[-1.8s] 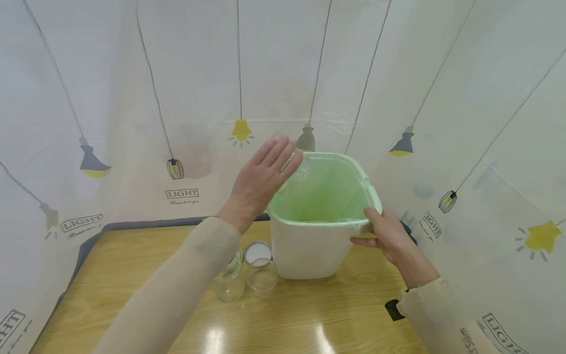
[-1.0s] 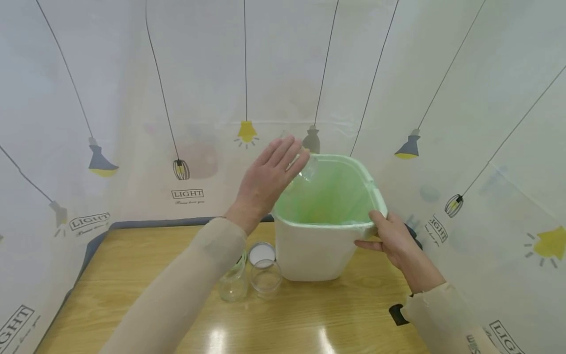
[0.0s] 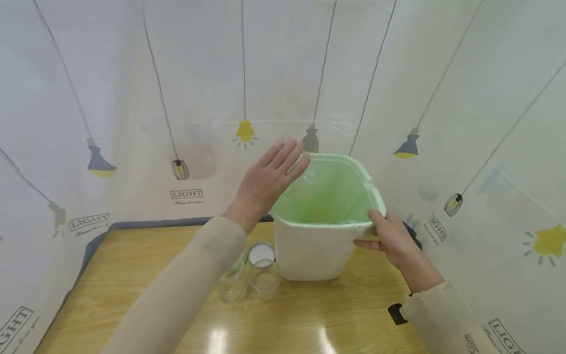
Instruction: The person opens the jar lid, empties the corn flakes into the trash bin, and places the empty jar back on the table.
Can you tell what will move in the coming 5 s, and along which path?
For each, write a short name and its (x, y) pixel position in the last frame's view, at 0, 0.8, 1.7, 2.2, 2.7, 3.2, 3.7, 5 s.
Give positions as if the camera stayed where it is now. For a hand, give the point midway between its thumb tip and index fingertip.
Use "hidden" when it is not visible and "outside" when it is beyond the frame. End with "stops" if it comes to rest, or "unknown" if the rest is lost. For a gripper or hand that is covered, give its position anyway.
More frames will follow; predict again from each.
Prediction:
large clear plastic jar: (291, 170) (293, 168) (294, 176) (294, 173) (300, 179) (296, 178) hidden (267, 170)
left hand: (290, 161) (294, 162) (294, 166) (298, 167) stops

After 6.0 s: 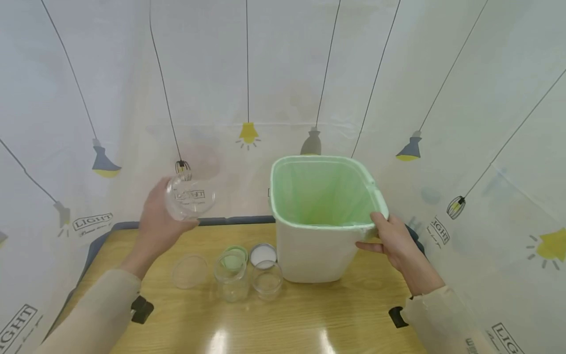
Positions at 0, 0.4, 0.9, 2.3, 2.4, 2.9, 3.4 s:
large clear plastic jar: (188, 199) (169, 244) (176, 287) (192, 296) (192, 294) (191, 290) (189, 289)
left hand: (195, 198) (177, 236) (183, 281) (196, 289) (196, 288) (193, 285) (188, 284)

